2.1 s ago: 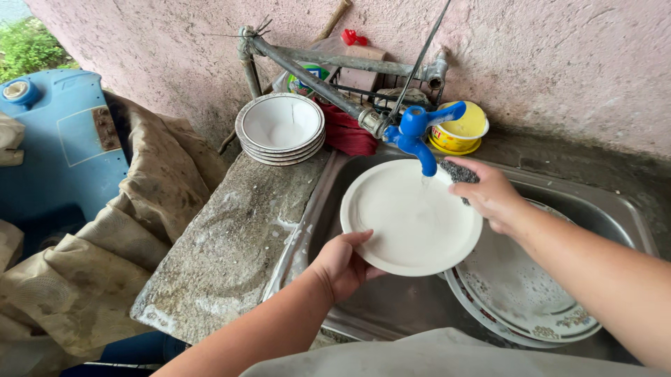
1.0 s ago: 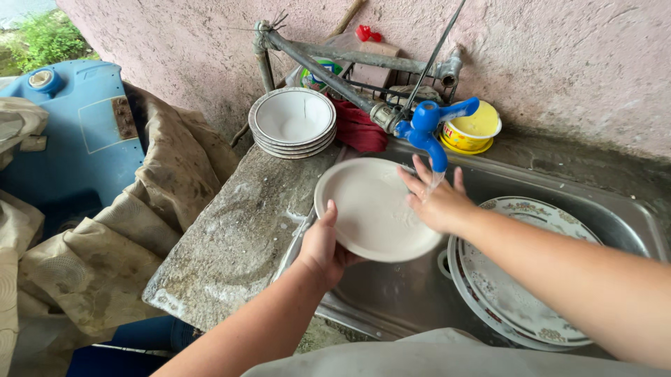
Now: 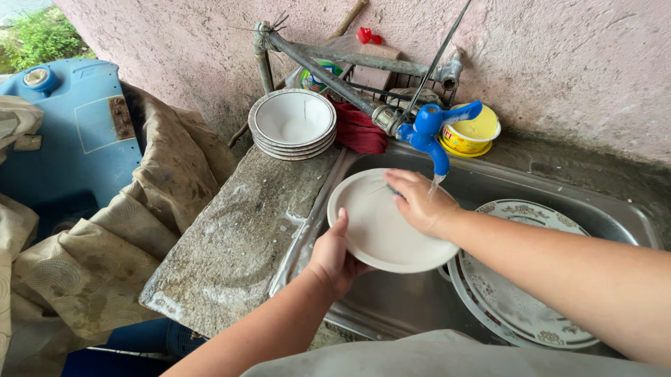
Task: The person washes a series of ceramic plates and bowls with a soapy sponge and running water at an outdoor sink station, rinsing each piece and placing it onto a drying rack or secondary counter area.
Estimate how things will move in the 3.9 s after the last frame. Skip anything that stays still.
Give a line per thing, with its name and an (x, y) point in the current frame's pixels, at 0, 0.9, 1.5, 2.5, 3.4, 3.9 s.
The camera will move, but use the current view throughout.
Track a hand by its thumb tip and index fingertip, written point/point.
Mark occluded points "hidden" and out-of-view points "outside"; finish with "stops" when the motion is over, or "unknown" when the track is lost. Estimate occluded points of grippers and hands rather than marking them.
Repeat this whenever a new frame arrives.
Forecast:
plain white plate: (390, 222) (383, 220) (362, 197) (401, 223) (385, 209) (404, 223)
steel wool scourer: (395, 190) (383, 206) (374, 219) hidden (421, 238) (357, 187)
left hand: (343, 211)/(371, 221) (340, 210)/(361, 219) (314, 189)/(339, 197) (328, 215)/(370, 224) (331, 196)/(357, 192) (342, 202)/(372, 198)
right hand: (392, 201)/(382, 177) (414, 204)/(399, 192) (398, 241)/(372, 222) (428, 179)/(422, 180) (411, 257)/(389, 223) (367, 206)/(352, 186)

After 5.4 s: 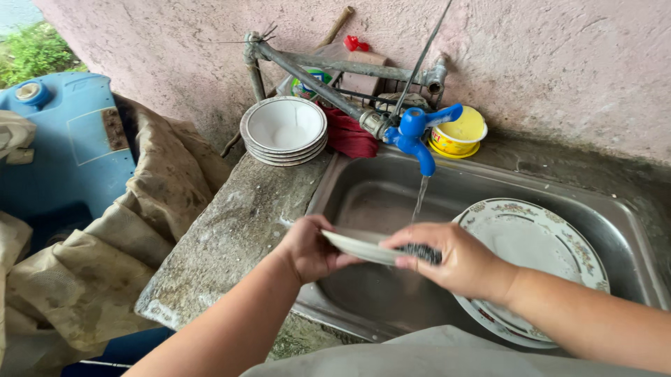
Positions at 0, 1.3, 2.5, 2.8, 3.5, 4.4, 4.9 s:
plain white plate: (367, 247) (389, 239) (405, 227) (399, 241) (392, 246) (404, 221) (447, 204)
steel wool scourer: (420, 252) (285, 129) stops
left hand: (331, 221)/(361, 231) (342, 229)/(361, 235) (373, 249)/(386, 242) (367, 252)/(379, 245) (359, 260)/(373, 251) (360, 236)/(380, 233) (387, 211)/(395, 222)
right hand: (399, 263)/(385, 247) (421, 195)/(421, 199) (426, 173)/(430, 174) (416, 157)/(369, 195) (418, 174)/(381, 197) (435, 180)/(443, 165) (476, 166)/(476, 163)

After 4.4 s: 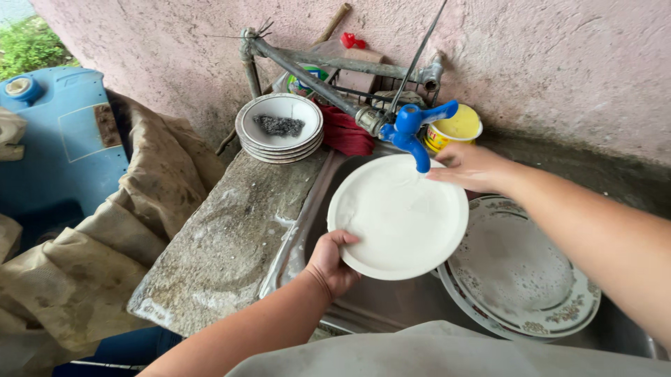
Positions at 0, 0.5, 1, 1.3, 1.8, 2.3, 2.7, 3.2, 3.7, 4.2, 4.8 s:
plain white plate: (398, 217) (442, 200) (394, 180) (355, 171) (354, 175) (342, 180) (339, 199) (373, 229) (379, 246) (382, 237) (394, 226)
round yellow sponge: (458, 123) (458, 123) (458, 123) (458, 123) (458, 123) (458, 123) (458, 123) (458, 123) (458, 123) (443, 119) (470, 98)
blue faucet handle: (434, 113) (434, 113) (434, 113) (434, 113) (434, 113) (434, 113) (434, 113) (440, 113) (430, 126) stops
left hand: (355, 232)/(375, 229) (382, 207)/(390, 218) (367, 196)/(368, 197) (341, 200)/(338, 195) (344, 205)/(338, 199) (335, 210)/(328, 202) (327, 224)/(325, 216) (353, 247)/(360, 242) (358, 256)/(367, 249) (361, 245)/(367, 238) (363, 240)/(375, 240)
right hand: (430, 175)/(437, 161) (469, 161)/(469, 158) (438, 176)/(442, 172) (381, 216)/(383, 212) (383, 212)/(383, 208) (383, 219)/(377, 221) (401, 219)/(404, 226) (423, 128)/(429, 96) (447, 129)/(447, 124) (436, 142)/(443, 128) (479, 78)/(467, 83)

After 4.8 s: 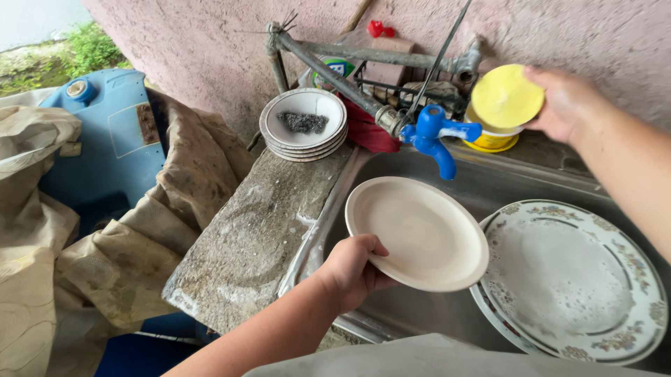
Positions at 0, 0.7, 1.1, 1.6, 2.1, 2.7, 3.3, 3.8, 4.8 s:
plain white plate: (416, 234) (384, 219) (404, 243) (407, 255) (442, 264) (505, 279) (451, 239) (512, 280) (595, 261)
round yellow sponge: (507, 96) (340, 258) (306, 206) (351, 205) (433, 230) (537, 245) (525, 323) (439, 254) outside
left hand: (381, 247)/(395, 246) (321, 198)/(366, 214) (342, 202)/(387, 221) (350, 203)/(393, 228) (380, 210)/(424, 238) (441, 225)/(477, 251) (400, 216)/(430, 232) (426, 221)/(477, 246) (476, 221)/(485, 256)
right hand: (523, 71)/(508, 75) (389, 261)/(370, 228) (372, 223)/(370, 178) (406, 215)/(413, 175) (450, 239)/(461, 196) (518, 248)/(523, 202) (505, 308)/(475, 265) (436, 267)/(431, 220) (662, 220)/(659, 204)

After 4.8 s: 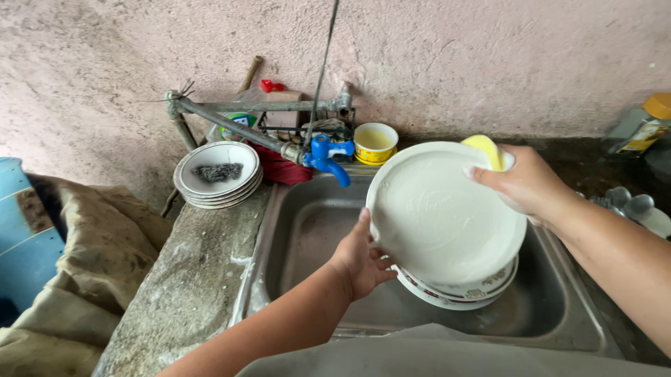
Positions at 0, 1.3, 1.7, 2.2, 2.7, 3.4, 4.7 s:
plain white plate: (446, 215) (427, 239) (426, 237) (432, 222) (415, 226) (417, 231) (426, 218)
round yellow sponge: (484, 152) (408, 177) (418, 162) (480, 185) (417, 168) (395, 184) (453, 170)
left hand: (367, 210)/(384, 237) (371, 208)/(397, 211) (376, 203)/(401, 208) (369, 193)/(398, 204) (347, 201)/(373, 202) (352, 207)/(378, 207) (348, 193)/(396, 214)
right hand: (467, 175)/(467, 166) (401, 175)/(397, 164) (408, 170)/(400, 179) (459, 173)/(447, 193) (412, 174)/(405, 168) (394, 194)/(391, 162) (445, 194)/(441, 182)

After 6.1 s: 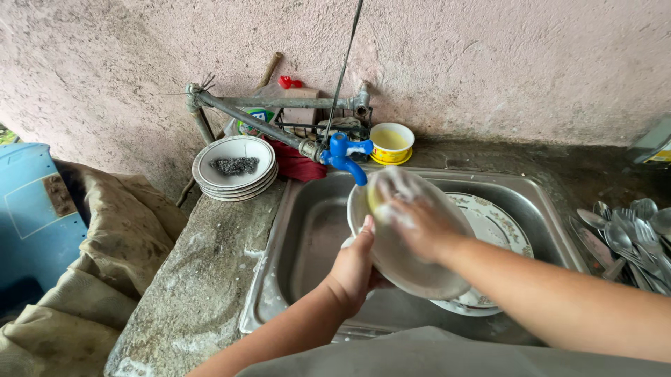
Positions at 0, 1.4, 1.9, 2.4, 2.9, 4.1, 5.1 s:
plain white plate: (409, 236) (403, 247) (417, 265) (402, 269) (387, 270) (323, 226) (351, 230)
round yellow sponge: (384, 197) (380, 196) (352, 213) (337, 208) (319, 213) (332, 239) (316, 217)
left hand: (364, 219)/(388, 230) (367, 256)/(383, 253) (370, 265)/(383, 260) (352, 254)/(372, 253) (336, 258)/(357, 255) (274, 223)/(304, 226) (307, 225)/(331, 229)
right hand: (394, 223)/(386, 199) (373, 215)/(376, 173) (346, 228)/(344, 207) (332, 209)/(334, 201) (317, 217)/(321, 211) (352, 262)/(342, 244) (335, 238)/(324, 220)

